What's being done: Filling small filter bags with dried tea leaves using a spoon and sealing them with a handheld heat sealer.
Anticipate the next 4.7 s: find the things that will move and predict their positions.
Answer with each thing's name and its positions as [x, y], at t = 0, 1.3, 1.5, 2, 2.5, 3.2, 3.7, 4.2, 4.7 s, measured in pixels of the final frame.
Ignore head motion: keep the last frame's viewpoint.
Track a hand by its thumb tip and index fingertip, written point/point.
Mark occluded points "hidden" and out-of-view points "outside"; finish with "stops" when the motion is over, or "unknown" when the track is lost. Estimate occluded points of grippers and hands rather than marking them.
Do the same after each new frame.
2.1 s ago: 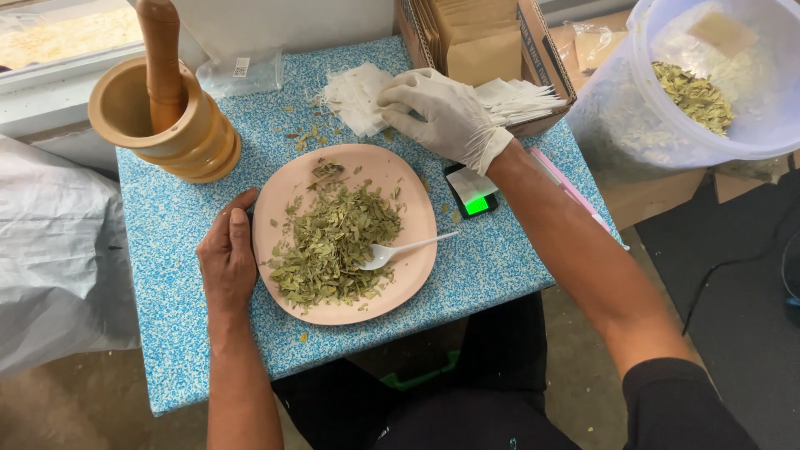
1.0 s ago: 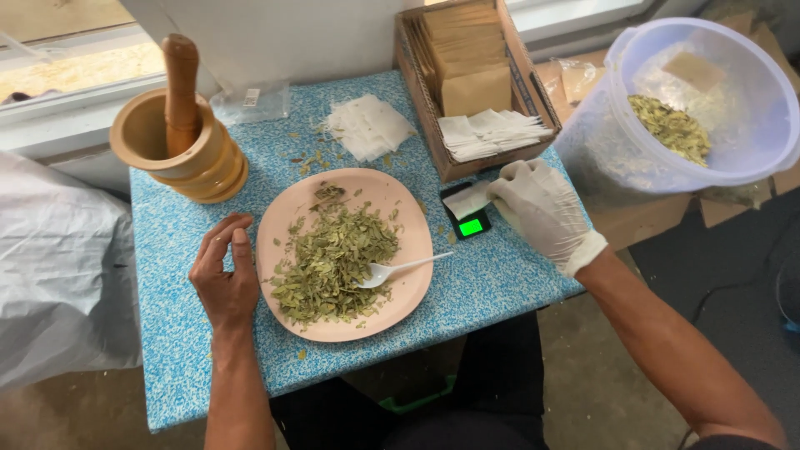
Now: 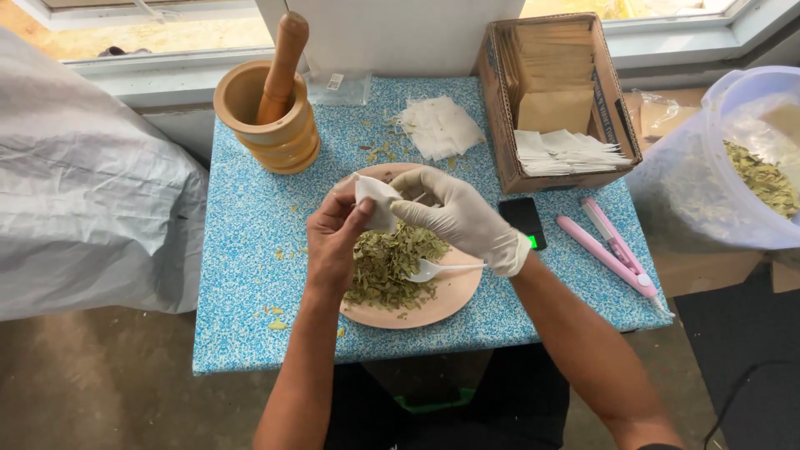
white filter tea bag: [376, 200] [336, 204] [344, 205] [340, 205] [371, 208] [384, 205] [377, 183] [374, 173] [376, 165]
pink handheld heat sealer: [612, 256] [612, 256] [612, 256] [601, 242] [574, 242] [411, 191] [398, 163] [396, 153] [398, 151]
left hand: [366, 202]/[369, 195] [317, 204]/[322, 200] [326, 206]/[326, 200] [321, 202]/[326, 196] [358, 217]/[359, 202] [372, 206]/[359, 162] [367, 183]/[351, 141] [370, 167]/[355, 124] [366, 164]/[361, 141]
right hand: [390, 206]/[389, 187] [481, 205]/[471, 206] [482, 222]/[473, 219] [587, 254]/[633, 217] [581, 268]/[580, 227] [405, 208]/[402, 181] [393, 173]/[394, 157] [393, 171]/[396, 144] [399, 169]/[401, 139]

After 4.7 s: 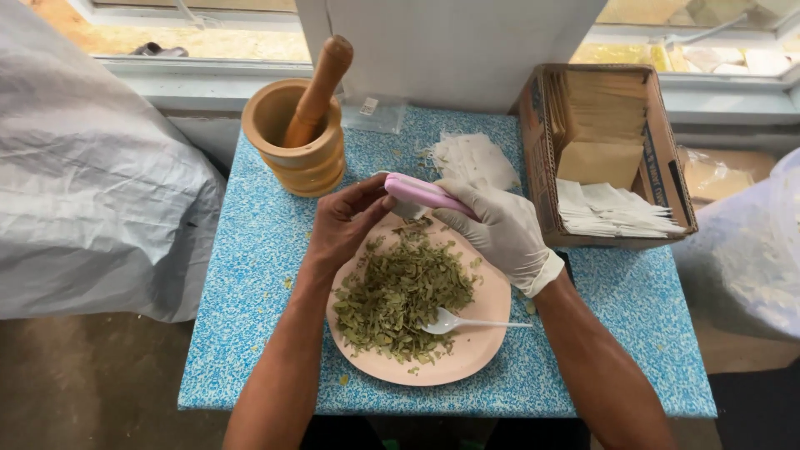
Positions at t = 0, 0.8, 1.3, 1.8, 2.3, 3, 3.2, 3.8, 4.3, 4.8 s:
white filter tea bag: [409, 207] [411, 216] [411, 222] stops
left hand: [397, 204]/[395, 178] [405, 207]/[408, 196] [407, 217]/[405, 211] stops
right hand: [434, 215]/[438, 182] [443, 221]/[443, 190] [443, 225]/[441, 195] [442, 227]/[439, 198] [438, 227]/[439, 198] [447, 219]/[439, 206] stops

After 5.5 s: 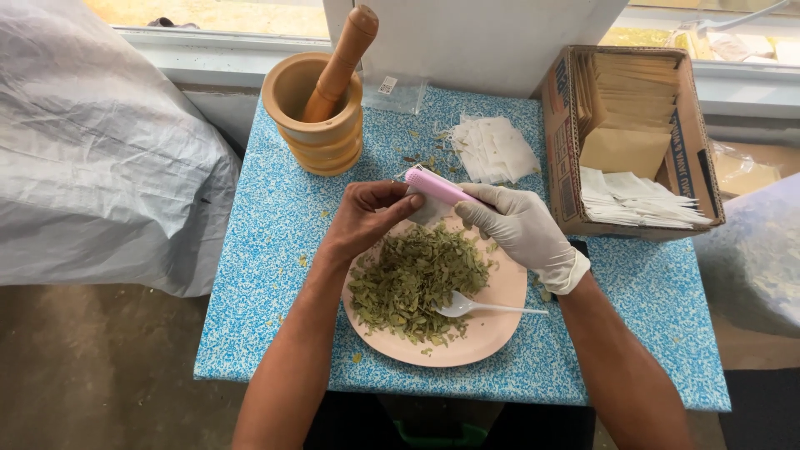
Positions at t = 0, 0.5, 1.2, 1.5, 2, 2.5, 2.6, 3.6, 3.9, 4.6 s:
white filter tea bag: [428, 206] [439, 219] [432, 197] [427, 197] [427, 198] [433, 202] [432, 201] [620, 138] [593, 160] [593, 177]
pink handheld heat sealer: [450, 194] [465, 211] [527, 238] [647, 270] [655, 287] hidden hidden [671, 307] stops
left hand: [421, 202]/[423, 198] [434, 213]/[437, 210] [420, 206]/[421, 201] [415, 204]/[418, 200] [414, 205]/[416, 198] [416, 212]/[423, 196] [416, 212]/[424, 197] [411, 190]/[420, 185] [408, 186]/[418, 183] [407, 185]/[419, 181]
right hand: [457, 206]/[456, 187] [458, 217]/[463, 193] [519, 258]/[524, 217] [635, 291]/[641, 248] [639, 304]/[663, 272] [554, 236]/[556, 180] [503, 226]/[509, 159] [625, 116]/[615, 108] [598, 154]/[591, 154] [575, 157]/[565, 165]

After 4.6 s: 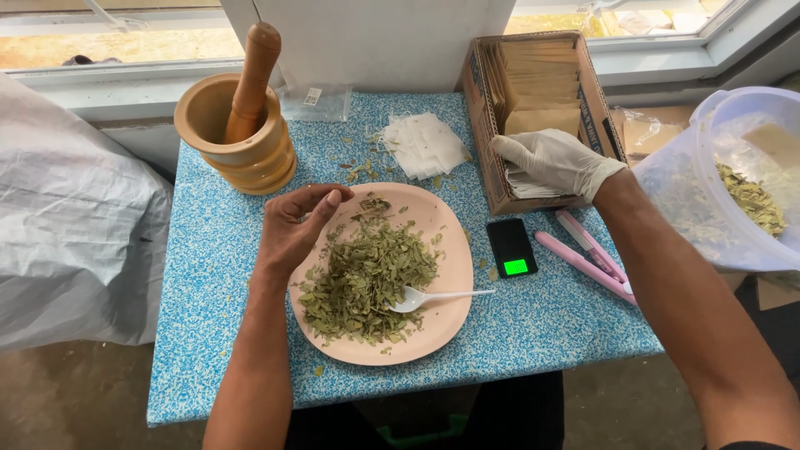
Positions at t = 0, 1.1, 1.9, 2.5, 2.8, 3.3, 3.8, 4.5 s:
white filter tea bag: [516, 156] hidden hidden [546, 157] stops
left hand: [336, 189]/[349, 184] [336, 188]/[349, 183] [335, 189]/[348, 185] [332, 191]/[347, 195] [318, 182]/[346, 185] [330, 192]/[342, 183] [323, 189]/[334, 181] [315, 185]/[326, 179]
right hand: [495, 140]/[492, 149] [509, 226]/[502, 168] [506, 227]/[501, 160] [548, 114]/[510, 87] [424, 173]/[406, 145] [403, 194]/[387, 180] [452, 150]/[446, 135] [457, 143]/[443, 108]

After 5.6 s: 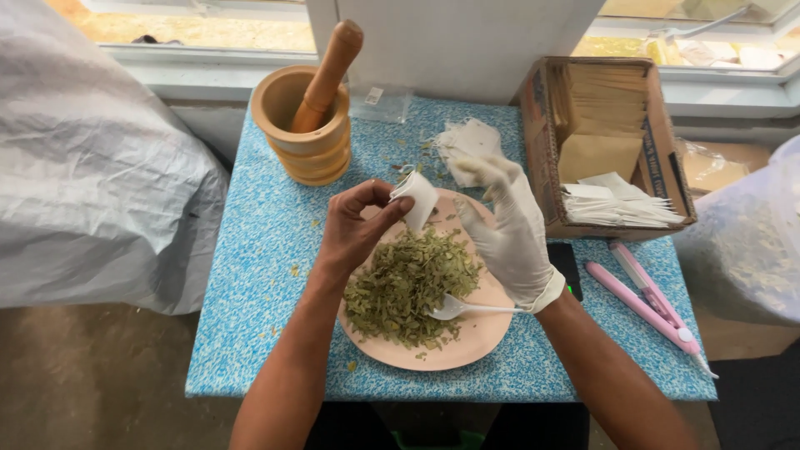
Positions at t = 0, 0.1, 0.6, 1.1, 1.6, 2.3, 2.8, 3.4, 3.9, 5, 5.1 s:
white filter tea bag: [416, 199] [410, 207] [416, 225] [414, 237] [420, 237] [419, 228] [421, 225] [414, 220] [400, 210] stops
white plastic spoon: [469, 307] [469, 307] [469, 307] [469, 307] [469, 307] [469, 307] [469, 307] [469, 307] [469, 307] [495, 284] [495, 293]
left hand: [414, 204]/[405, 203] [416, 209]/[399, 209] [435, 233]/[418, 226] [426, 245]/[406, 238] [431, 259]/[422, 223] [436, 253]/[437, 210] [437, 248]/[440, 200] [421, 244]/[425, 205] [412, 239]/[414, 198] [409, 232]/[413, 165] [408, 231]/[412, 165]
right hand: [455, 198]/[459, 159] [456, 209]/[441, 178] [453, 216]/[437, 180] [443, 241]/[418, 214] [433, 237]/[422, 227] [443, 233]/[421, 220] [444, 233]/[427, 224] [455, 228]/[437, 211] [482, 312]/[493, 293] [513, 277]/[519, 283] [514, 285]/[520, 290]

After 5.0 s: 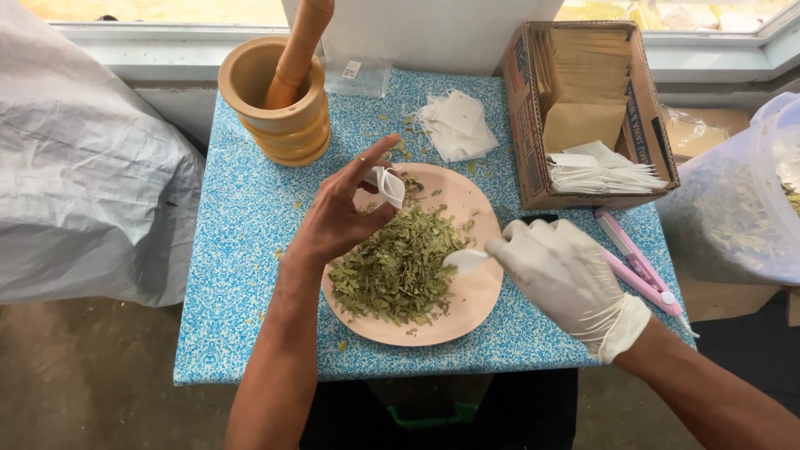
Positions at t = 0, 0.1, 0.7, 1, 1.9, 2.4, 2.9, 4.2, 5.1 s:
white filter tea bag: [386, 186] [385, 187] [387, 187] [390, 189] [408, 218] [409, 223] [392, 194] [404, 218] [410, 219]
white plastic spoon: [482, 256] [483, 266] [469, 290] [462, 270] [476, 200] [447, 193] [522, 241] [503, 222] [445, 198]
left hand: [393, 208]/[394, 137] [393, 207]/[393, 137] [405, 219]/[405, 145] [409, 226]/[407, 151] [417, 246]/[434, 182] [423, 251]/[436, 179] [405, 218]/[416, 162] [414, 244]/[434, 189] [419, 245]/[429, 197]
right hand: [501, 248]/[507, 254] [502, 257]/[507, 262] [484, 286]/[490, 287] [473, 270]/[477, 270] [500, 198]/[485, 189] [498, 168]/[478, 177] [540, 233]/[549, 238] [525, 220]/[512, 211] [490, 166]/[494, 201]

